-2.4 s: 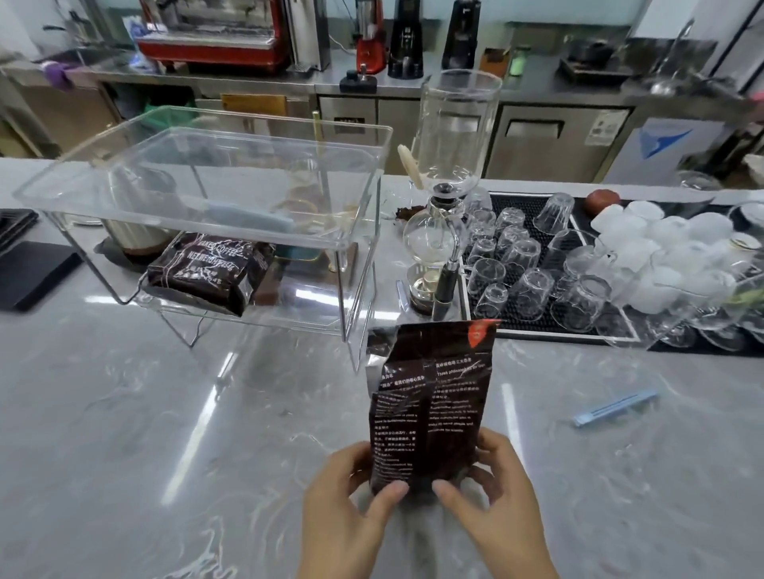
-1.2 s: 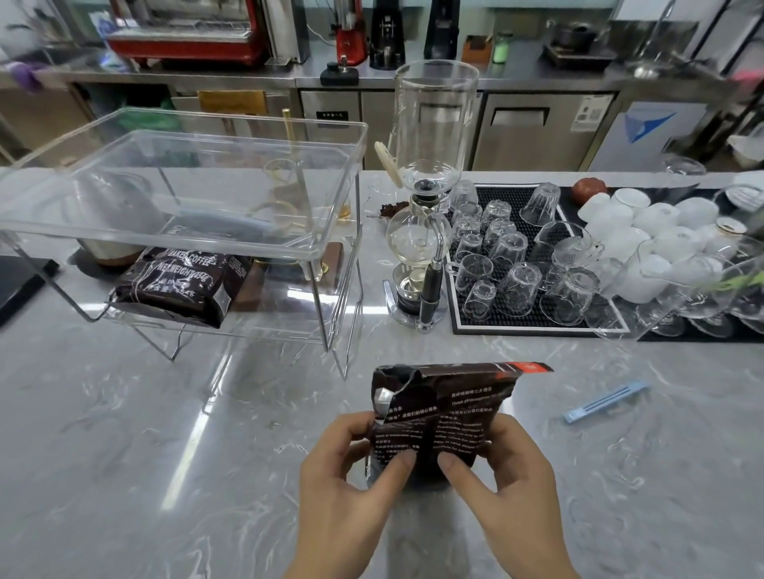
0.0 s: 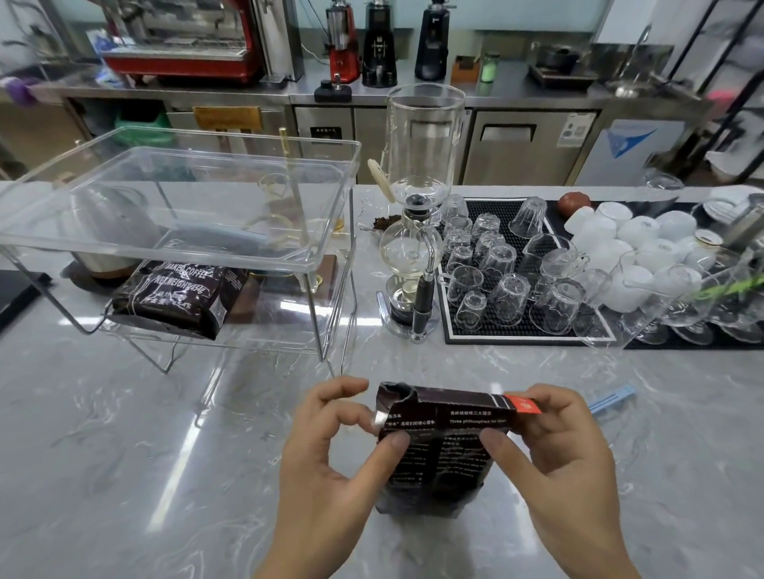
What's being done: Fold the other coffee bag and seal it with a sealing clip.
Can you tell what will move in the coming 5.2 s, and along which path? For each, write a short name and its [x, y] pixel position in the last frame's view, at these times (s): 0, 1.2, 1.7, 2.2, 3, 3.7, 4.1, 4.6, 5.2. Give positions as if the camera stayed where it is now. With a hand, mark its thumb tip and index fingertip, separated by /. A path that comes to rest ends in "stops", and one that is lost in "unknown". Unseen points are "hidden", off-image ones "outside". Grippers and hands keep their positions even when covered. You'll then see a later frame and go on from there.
dark brown coffee bag: [436, 451] [438, 437] [431, 429] [423, 419] [426, 430] [424, 441] [425, 454] stops
left hand: [404, 440]/[377, 436] [441, 434]/[430, 424] [413, 412]/[416, 431] [404, 403]/[405, 435] [385, 412]/[383, 398] [385, 412]/[382, 391] [383, 423]/[380, 416] [427, 432]/[412, 422] [401, 408]/[416, 422]
right hand: [475, 439]/[511, 401] [433, 457]/[436, 431] [456, 425]/[435, 418] [448, 409]/[427, 422] [471, 414]/[468, 407] [468, 415]/[469, 391] [467, 428]/[477, 418] [436, 421]/[447, 419] [465, 407]/[442, 429]

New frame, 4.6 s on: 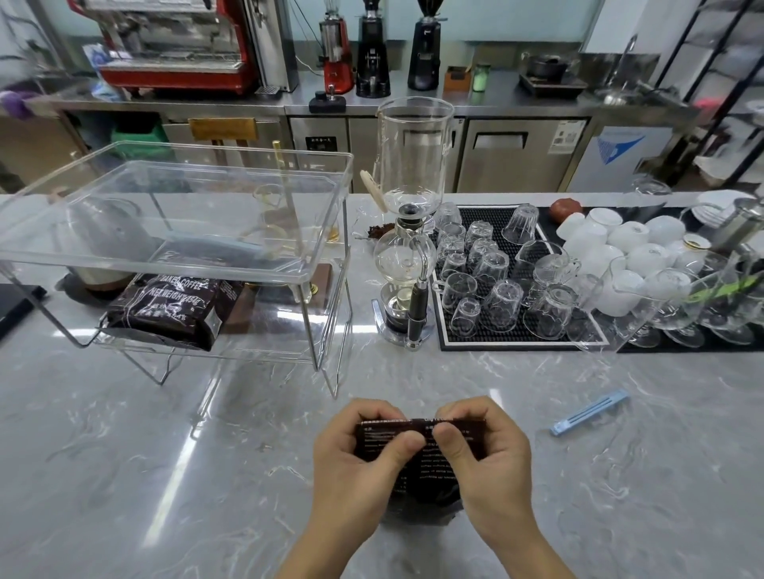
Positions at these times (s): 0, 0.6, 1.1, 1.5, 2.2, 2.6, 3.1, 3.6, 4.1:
dark brown coffee bag: [423, 463] [418, 466] [419, 478] [421, 480] [430, 478] [459, 475] [477, 454] [511, 448] [520, 451]
left hand: [422, 440]/[406, 430] [394, 416]/[411, 430] [415, 450]/[410, 445] [404, 447]/[402, 448] [423, 468]/[416, 446] [467, 480]/[455, 451] [467, 441]/[462, 428] [498, 429]/[496, 416] [507, 434]/[506, 420]
right hand: [430, 429]/[441, 426] [458, 414]/[436, 437] [419, 443]/[419, 442] [430, 442]/[435, 447] [455, 442]/[449, 440] [489, 451]/[480, 443] [618, 421]/[614, 406] [598, 423]/[590, 400] [603, 419]/[596, 405]

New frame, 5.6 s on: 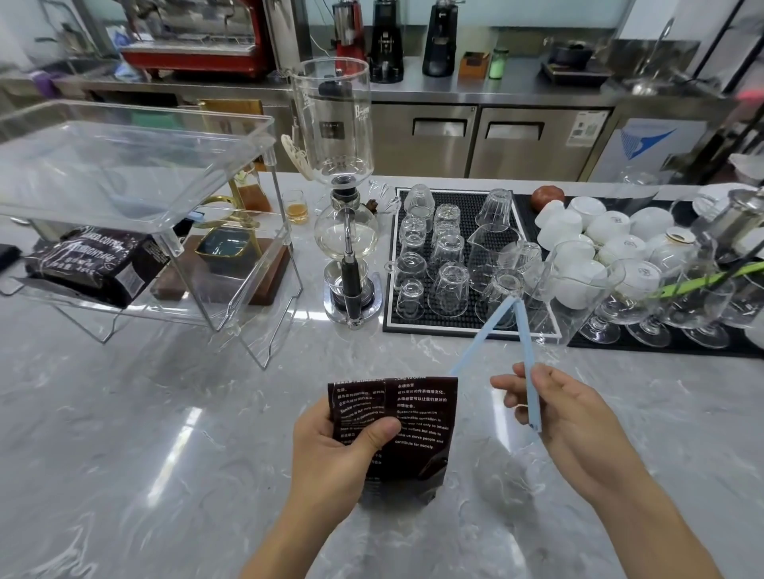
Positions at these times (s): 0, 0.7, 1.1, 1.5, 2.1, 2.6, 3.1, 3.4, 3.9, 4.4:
dark brown coffee bag: [401, 438] [401, 439] [400, 437] [401, 431] [403, 438] [403, 442] [398, 447] [396, 454] [391, 453] [389, 454]
light blue sealing clip: [511, 340] [495, 353] [503, 370] [480, 386] [460, 390] [450, 400] [424, 400] [399, 415] [385, 415] [391, 410]
left hand: [394, 421]/[385, 407] [395, 424]/[386, 407] [393, 423]/[385, 407] [399, 423]/[387, 408] [413, 427]/[394, 409] [408, 420]/[393, 411] [368, 430]/[374, 417] [374, 428]/[380, 413] [374, 425]/[379, 412] [345, 434]/[334, 396]
right hand: [530, 367]/[509, 370] [500, 371]/[481, 373] [516, 389]/[496, 386] [476, 395]/[467, 393] [453, 418]/[442, 391] [486, 414]/[488, 376] [461, 426]/[470, 398] [447, 433]/[443, 393] [426, 428]/[425, 397] [422, 417]/[433, 399]

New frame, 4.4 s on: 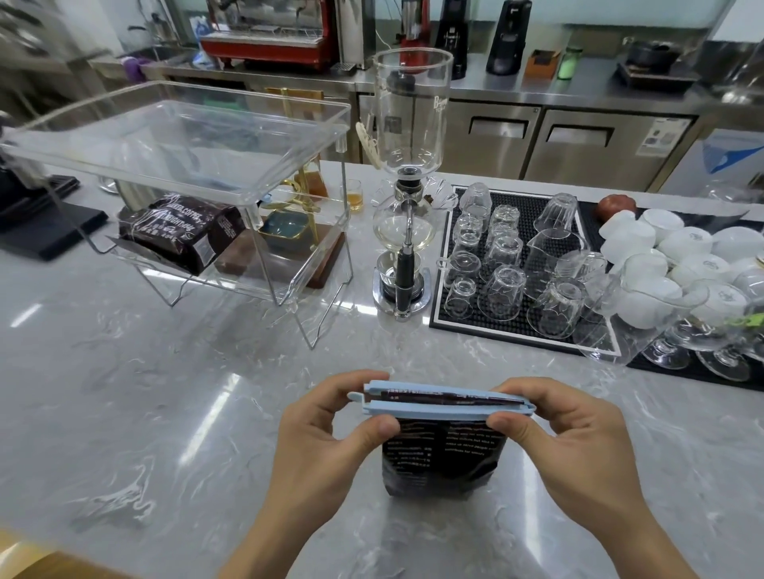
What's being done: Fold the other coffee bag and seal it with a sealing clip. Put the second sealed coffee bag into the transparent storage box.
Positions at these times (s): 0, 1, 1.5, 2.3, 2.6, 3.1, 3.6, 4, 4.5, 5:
dark brown coffee bag: [442, 444] [437, 448] [438, 449] [441, 455] [440, 453] [440, 444] [441, 449] [406, 444] [271, 418] [168, 377]
light blue sealing clip: [445, 402] [446, 405] [445, 409] [443, 413] [442, 413] [444, 402] [449, 403] [409, 393] [276, 345] [179, 292]
left hand: [399, 419]/[391, 380] [385, 415]/[377, 390] [384, 420]/[376, 402] [429, 418]/[409, 409] [424, 412]/[405, 405] [400, 467]/[377, 407] [394, 494]/[386, 457] [375, 499]/[373, 471] [236, 496]/[219, 476] [127, 453]/[109, 427]
right hand: [478, 413]/[491, 397] [489, 422]/[488, 399] [471, 426]/[488, 402] [467, 412]/[468, 410] [469, 415]/[467, 412] [474, 470]/[481, 420] [463, 504]/[469, 467] [414, 505]/[430, 455] [290, 498]/[289, 455] [171, 453]/[164, 424]

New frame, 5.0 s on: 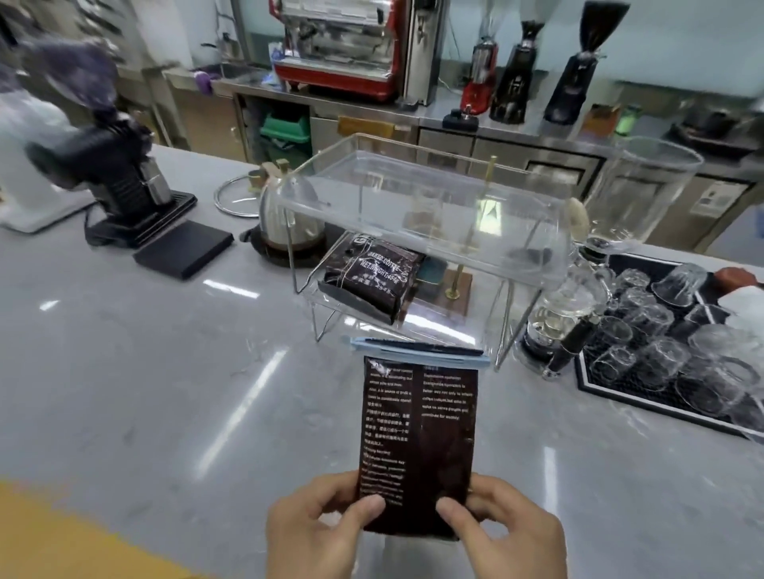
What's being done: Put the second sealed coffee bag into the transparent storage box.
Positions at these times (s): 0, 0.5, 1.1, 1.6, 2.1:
dark brown coffee bag: [418, 439] [420, 367] [442, 306] [453, 282] [463, 277]
light blue sealing clip: [420, 352] [420, 277] [454, 228] [471, 216] [479, 223]
left hand: [378, 515]/[383, 491] [381, 427]/[383, 386] [404, 373]/[402, 318] [439, 318]/[414, 269] [447, 288]/[430, 260]
right hand: [434, 522]/[441, 495] [437, 446]/[448, 397] [427, 393]/[486, 348] [427, 343]/[478, 302] [441, 309]/[490, 283]

